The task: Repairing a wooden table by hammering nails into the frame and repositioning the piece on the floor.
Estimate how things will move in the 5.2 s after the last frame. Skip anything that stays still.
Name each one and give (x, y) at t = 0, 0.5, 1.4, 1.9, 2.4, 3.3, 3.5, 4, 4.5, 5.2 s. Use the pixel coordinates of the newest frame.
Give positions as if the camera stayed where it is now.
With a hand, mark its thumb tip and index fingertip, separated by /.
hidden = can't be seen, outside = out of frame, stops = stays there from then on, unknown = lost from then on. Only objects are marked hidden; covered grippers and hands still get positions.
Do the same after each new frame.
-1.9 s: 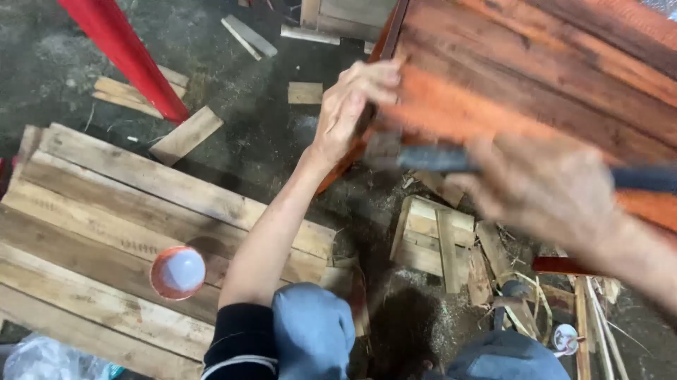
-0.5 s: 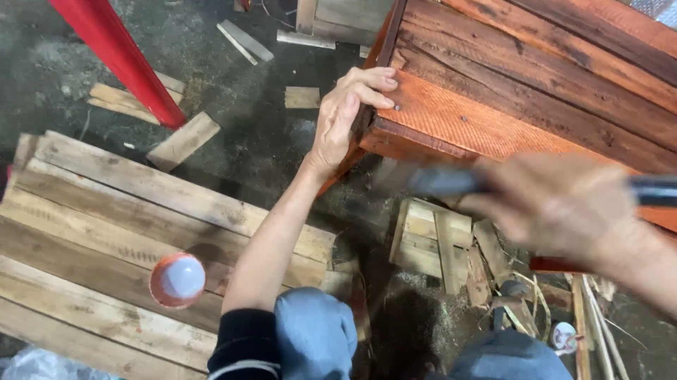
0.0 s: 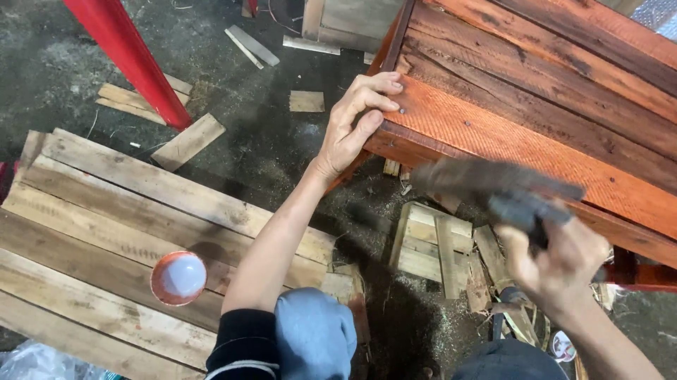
claw hammer with dark handle: (518, 206) (493, 174) (472, 174) (483, 172) (564, 191) (428, 288) (461, 163) (465, 253) (521, 259) (484, 261)
red-stained wooden table: (540, 106) (536, 95) (554, 106) (553, 101) (556, 96) (544, 101) (538, 96) (555, 111) (605, 132) (626, 138)
left hand: (378, 112)/(395, 109) (380, 111)/(396, 109) (380, 111)/(397, 112) (381, 108)/(398, 111) (399, 140)/(401, 109) (350, 89)/(393, 113) (354, 88)/(395, 109) (403, 148)/(399, 113) (420, 144)/(420, 114) (419, 155)/(418, 109)
right hand: (511, 224)/(533, 207) (487, 201)/(497, 176) (467, 191)/(481, 160) (477, 194)/(489, 169) (555, 210)/(543, 216) (412, 311)/(413, 272) (441, 163)/(468, 171) (463, 266)/(466, 246) (522, 278)/(508, 276) (486, 285)/(483, 273)

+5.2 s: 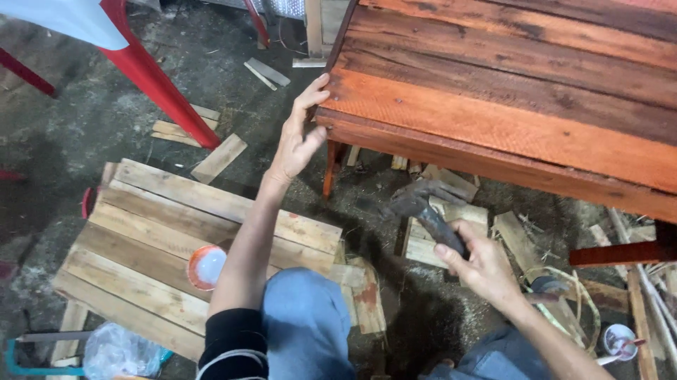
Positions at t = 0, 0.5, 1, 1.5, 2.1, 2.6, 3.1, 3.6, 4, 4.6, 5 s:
claw hammer with dark handle: (439, 227) (424, 233) (433, 228) (433, 226) (378, 153) (355, 157) (370, 154) (393, 158) (370, 150) (374, 150) (364, 165)
red-stained wooden table: (508, 84) (513, 85) (533, 90) (533, 90) (470, 85) (446, 83) (431, 83) (431, 80) (436, 84) stops
left hand: (328, 129)/(327, 92) (317, 128)/(311, 85) (336, 132)/(310, 88) (309, 106)/(319, 73) (302, 111)/(328, 93) stops
right hand: (439, 249)/(441, 240) (416, 245)/(420, 235) (434, 241)/(437, 239) (430, 240)/(430, 234) (378, 176)/(378, 144) (359, 175)/(362, 152) (366, 176)/(373, 145) (387, 176)/(395, 148) (376, 167)/(379, 146) (371, 168)/(374, 147) (359, 178)/(372, 156)

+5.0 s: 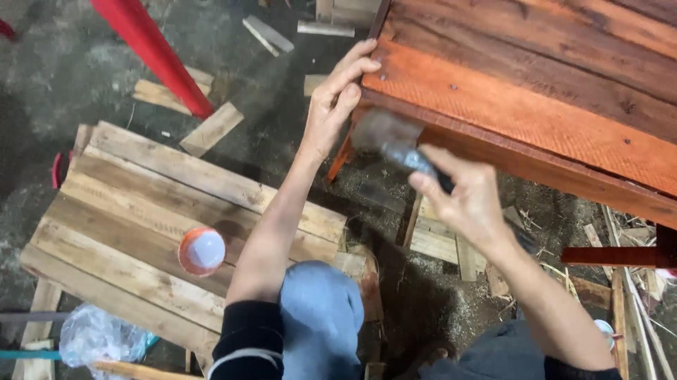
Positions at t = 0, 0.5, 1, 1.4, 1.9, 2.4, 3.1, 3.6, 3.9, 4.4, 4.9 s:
claw hammer with dark handle: (415, 161) (405, 165) (368, 139) (337, 162) (351, 198) (410, 126) (475, 160) (536, 234) (550, 243) (524, 249) (503, 249)
red-stained wooden table: (529, 79) (523, 75) (520, 64) (511, 68) (519, 67) (532, 78) (547, 88) (589, 109) (593, 130) (625, 120) (624, 126)
left hand: (357, 88)/(381, 71) (326, 62)/(380, 72) (321, 44)/(371, 73) (319, 46)/(368, 74) (323, 47)/(370, 74) (331, 44)/(376, 70) (333, 54)/(380, 75) (390, 110)/(388, 73) (375, 114)/(385, 74) (411, 133)/(378, 58) (392, 111)/(365, 67)
right hand: (415, 178)/(420, 150) (422, 207)/(442, 203) (424, 182)/(447, 191) (402, 199)/(431, 202) (395, 235)/(421, 239) (426, 148)/(457, 159) (420, 181)/(446, 190) (479, 220)/(486, 226) (503, 233)/(506, 239) (480, 224)/(478, 231) (469, 229)/(472, 246)

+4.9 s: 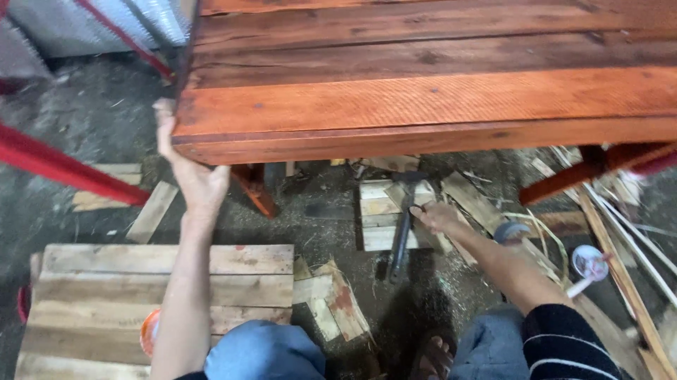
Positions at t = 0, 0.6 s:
claw hammer with dark handle: (404, 222) (445, 230)
left hand: (234, 140)/(168, 117) (285, 162)/(251, 119)
right hand: (409, 209)/(423, 224) outside

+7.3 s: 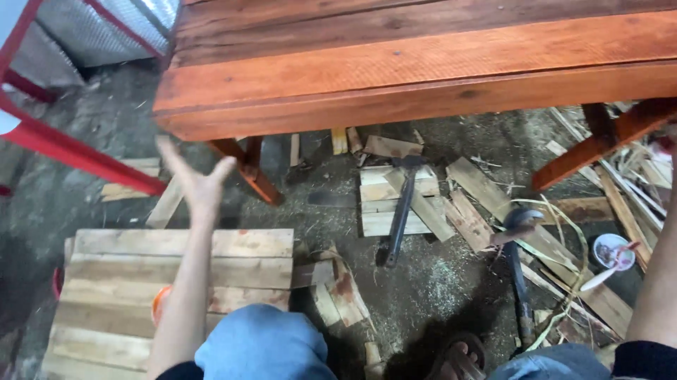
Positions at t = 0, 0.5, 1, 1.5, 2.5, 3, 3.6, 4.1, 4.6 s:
red-stained wooden table: (423, 58) (418, 50) (409, 49) (408, 54) (406, 54) (401, 53) (396, 41) (439, 25) (488, 13)
left hand: (232, 158)/(162, 137) (260, 180)/(254, 178) (254, 172)/(251, 175) (249, 165)/(245, 170) (245, 152)/(236, 160) (245, 152)/(235, 160) (243, 152)/(235, 165) (245, 160)/(216, 150) (360, 114)/(335, 72)

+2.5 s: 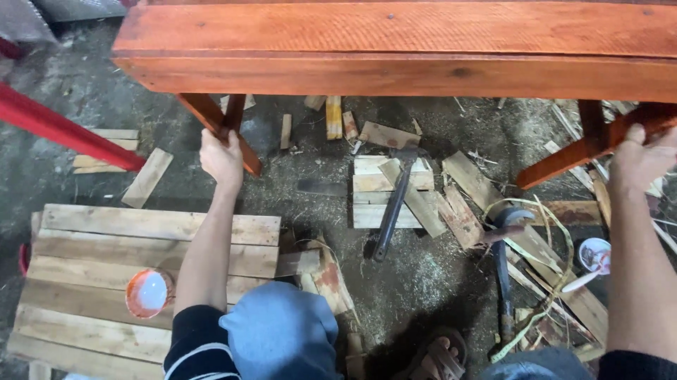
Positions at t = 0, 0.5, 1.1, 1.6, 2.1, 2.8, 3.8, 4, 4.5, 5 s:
red-stained wooden table: (413, 37) (408, 35) (404, 21) (456, 7) outside outside outside (499, 2) (488, 7) (501, 9)
left hand: (229, 131)/(219, 140) (230, 131)/(218, 140) (227, 131)/(218, 144) (229, 141)/(196, 129) (361, 103)/(336, 52) (427, 104)/(425, 50) (490, 63)/(542, 57) (511, 65)/(546, 59) (504, 66)/(558, 42) (513, 66)/(545, 50)
right hand: (638, 129)/(653, 118) (639, 131)/(656, 132) (640, 128)/(657, 128) outside outside outside outside outside outside outside

